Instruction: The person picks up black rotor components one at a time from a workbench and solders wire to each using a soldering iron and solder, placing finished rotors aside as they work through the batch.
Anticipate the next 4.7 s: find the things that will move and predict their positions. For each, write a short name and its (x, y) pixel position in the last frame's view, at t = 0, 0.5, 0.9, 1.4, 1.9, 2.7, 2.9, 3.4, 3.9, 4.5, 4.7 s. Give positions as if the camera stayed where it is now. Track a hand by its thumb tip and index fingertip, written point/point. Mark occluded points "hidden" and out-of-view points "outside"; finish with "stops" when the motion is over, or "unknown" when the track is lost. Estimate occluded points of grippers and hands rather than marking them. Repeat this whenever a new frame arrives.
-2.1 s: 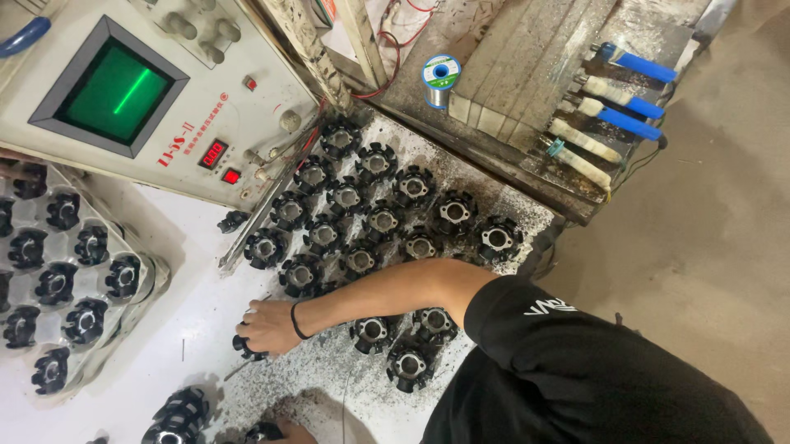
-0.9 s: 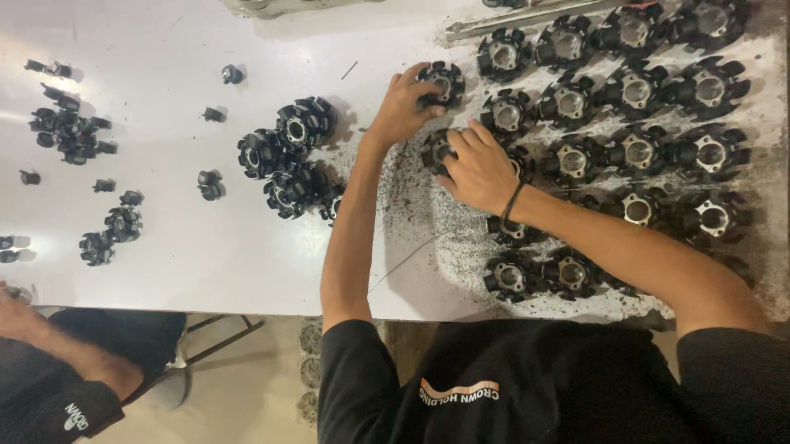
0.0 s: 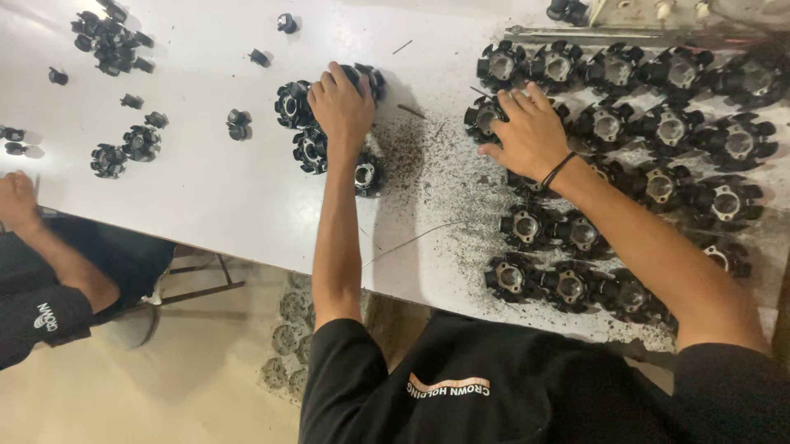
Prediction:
black rotor with metal hub: (489, 118) (492, 108) (486, 102) stops
black rotor with metal hub: (358, 84) (401, 107) (478, 174) (474, 158) stops
black rotor with metal hub: hidden hidden (397, 116) (456, 211) (470, 206) stops
black rotor with metal hub: hidden hidden hidden (393, 131) (409, 156) (456, 251) stops
black rotor with metal hub: (365, 175) (365, 175) (365, 175) (365, 175) (365, 175) (410, 126) (427, 72) (449, 45) stops
black rotor with metal hub: (311, 149) (311, 149) (311, 149) (311, 149) (311, 149) (318, 136) (318, 132) (440, 97) stops
black rotor with metal hub: hidden hidden hidden hidden hidden hidden hidden (323, 133) (353, 136) (428, 148) (428, 142)
left hand: (365, 81)/(335, 62) (429, 132)/(409, 118) (433, 155)/(417, 131) (449, 231)/(454, 210) (430, 184)/(413, 171) (353, 147)/(325, 146) (347, 126)/(322, 127) (423, 125)/(437, 90) (363, 162)/(350, 135) (394, 168)/(375, 147) (396, 175)/(380, 162)
right hand: (486, 151)/(502, 127) (499, 139)/(501, 117) (486, 189)/(484, 158) (480, 189)/(485, 156) (480, 238)/(482, 213) (418, 154)/(422, 131) (449, 83)/(444, 78) (467, 67)/(462, 54) (442, 132)/(455, 110) (442, 168)/(439, 147) (443, 169)/(443, 150)

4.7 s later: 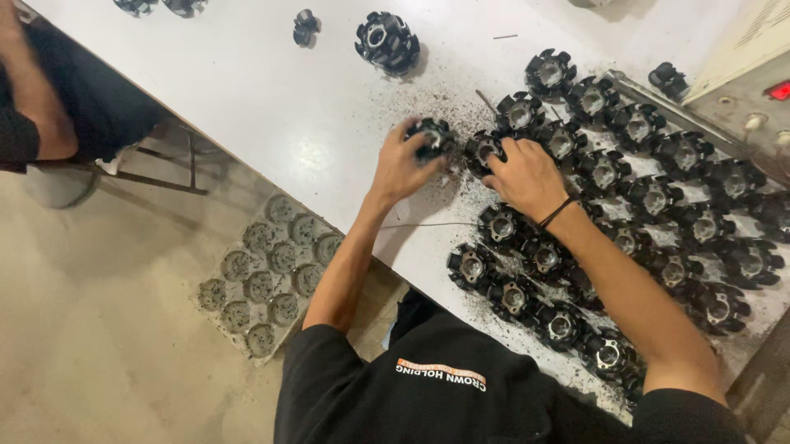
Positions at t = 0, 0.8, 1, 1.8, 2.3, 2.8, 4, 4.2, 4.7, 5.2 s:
black rotor with metal hub: (430, 139) (466, 192) (464, 198) stops
black rotor with metal hub: (381, 38) (393, 59) (394, 87) (419, 216) (437, 232) (436, 240) stops
short stack of black rotors: (393, 48) (401, 76) (400, 94) (383, 117) stops
blue-handled soldering iron: hidden hidden hidden hidden hidden hidden outside outside outside (681, 408)
thin length of solder wire: (427, 224) (427, 224) (427, 224) (411, 231) (402, 235) (296, 239) (618, 419) (627, 424) outside (644, 434)
left hand: (440, 167)/(431, 147) (396, 76)/(391, 46) (402, 114)/(396, 90) (416, 244)/(416, 223) (381, 250)/(387, 230) (295, 255)/(300, 250) (621, 421)/(623, 429) (631, 422)/(634, 427) outside (633, 388)/(639, 396)
right hand: (488, 183)/(497, 166) (470, 218)/(476, 189) (491, 179)/(489, 166) (602, 128)/(608, 108) (429, 251)/(423, 208) (420, 265)/(405, 242) outside outside outside (637, 438)/(684, 418)

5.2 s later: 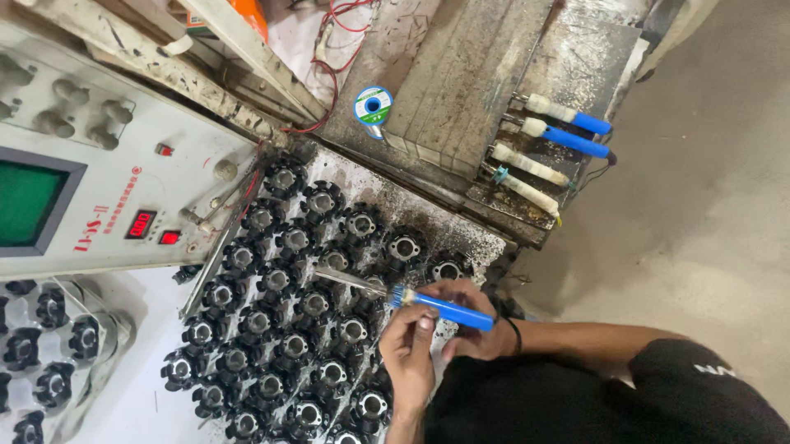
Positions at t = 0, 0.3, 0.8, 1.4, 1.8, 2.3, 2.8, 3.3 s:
blue-handled soldering iron: (420, 300) (471, 267) (569, 240) (569, 272) (549, 277) (518, 239) (507, 250) (467, 202)
thin length of solder wire: (467, 298) (459, 300) (455, 295) (450, 290) (430, 281) (406, 270) (389, 318) (368, 376)
left hand: (423, 316)/(429, 310) (442, 314)/(446, 304) (429, 302)/(425, 282) (446, 304)/(442, 290) (454, 303)/(449, 285) (395, 288)/(391, 264) (414, 284)/(408, 264) (344, 259)/(341, 236)
right hand: (449, 354)/(434, 286) (507, 274)/(464, 250) (585, 242)/(569, 239) (551, 285)/(551, 271) (529, 289)/(525, 269) (512, 247)/(516, 222) (488, 259)/(482, 237) (459, 207)/(462, 193)

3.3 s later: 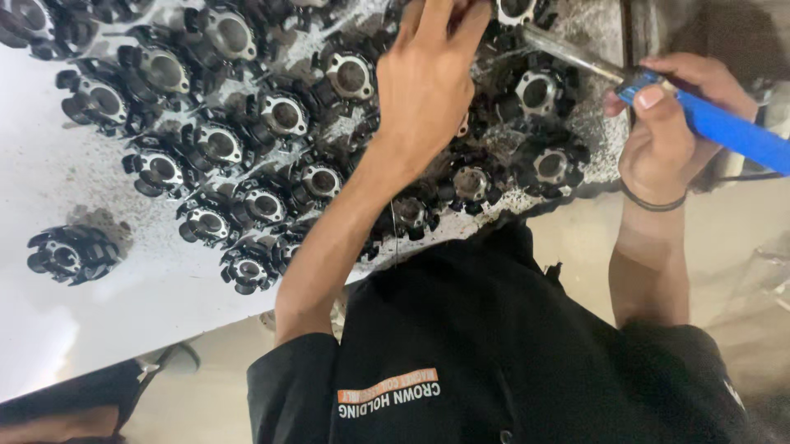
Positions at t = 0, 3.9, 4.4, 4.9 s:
blue-handled soldering iron: (667, 101) outside outside outside
thin length of solder wire: (395, 234) hidden hidden (348, 120)
right hand: (653, 99)/(670, 79) outside outside outside

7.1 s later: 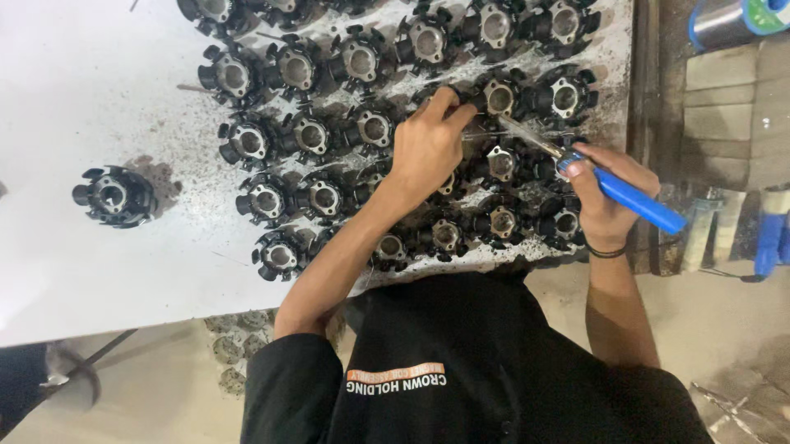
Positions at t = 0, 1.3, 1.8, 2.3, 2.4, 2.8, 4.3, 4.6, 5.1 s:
blue-handled soldering iron: (595, 176) (612, 179) (577, 250) (558, 250) (566, 240) (569, 296) (512, 322) (500, 330) (525, 270)
thin length of solder wire: (484, 133) hidden (484, 181) hidden hidden hidden hidden hidden hidden
left hand: (454, 127)/(473, 109) (448, 133)/(455, 117) (460, 197)/(475, 175) (463, 191)/(470, 181) (456, 197)/(474, 179) (451, 238)/(479, 216) (391, 266)/(409, 246) (411, 270)/(422, 253) (354, 226)/(364, 210)
right hand: (572, 164)/(578, 150) (588, 165)/(591, 152) (559, 236)/(567, 222) (527, 231)/(542, 214) (541, 228)/(552, 211) (549, 281)/(558, 265) (497, 313)/(502, 300) (477, 315)/(487, 298) (512, 260)/(516, 248)

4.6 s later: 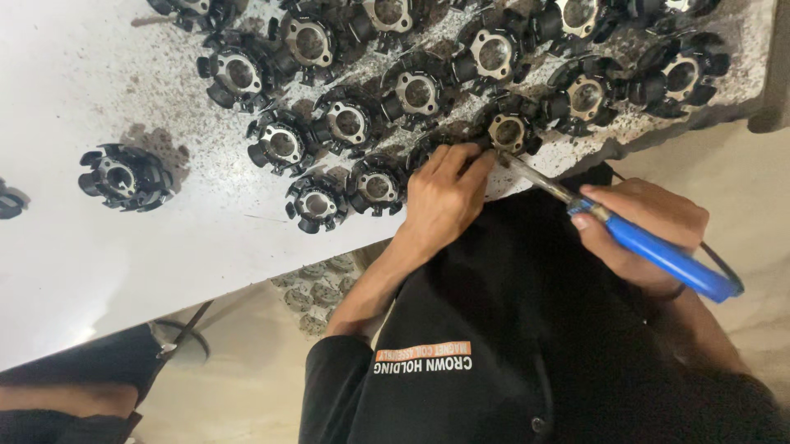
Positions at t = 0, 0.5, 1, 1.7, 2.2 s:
blue-handled soldering iron: (614, 226) (644, 140) (628, 132) (641, 36) (632, 9)
left hand: (477, 179)/(489, 154) (404, 132)/(415, 103) (458, 104)/(469, 80) (407, 27)/outside (451, 19)/outside
right hand: (578, 213)/(589, 190) (623, 131)/(625, 114) (589, 124)/(603, 99) (632, 37)/(656, 5) (593, 19)/outside

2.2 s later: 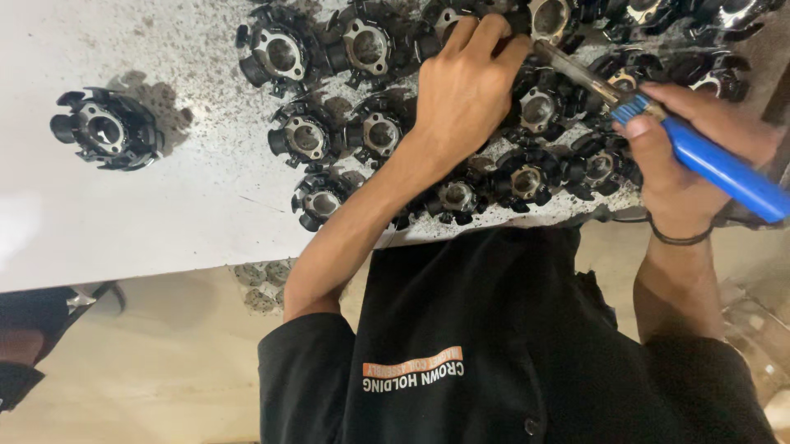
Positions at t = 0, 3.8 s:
blue-handled soldering iron: (660, 126) outside
left hand: (497, 67)/(520, 43) outside
right hand: (627, 121)/(668, 92) outside

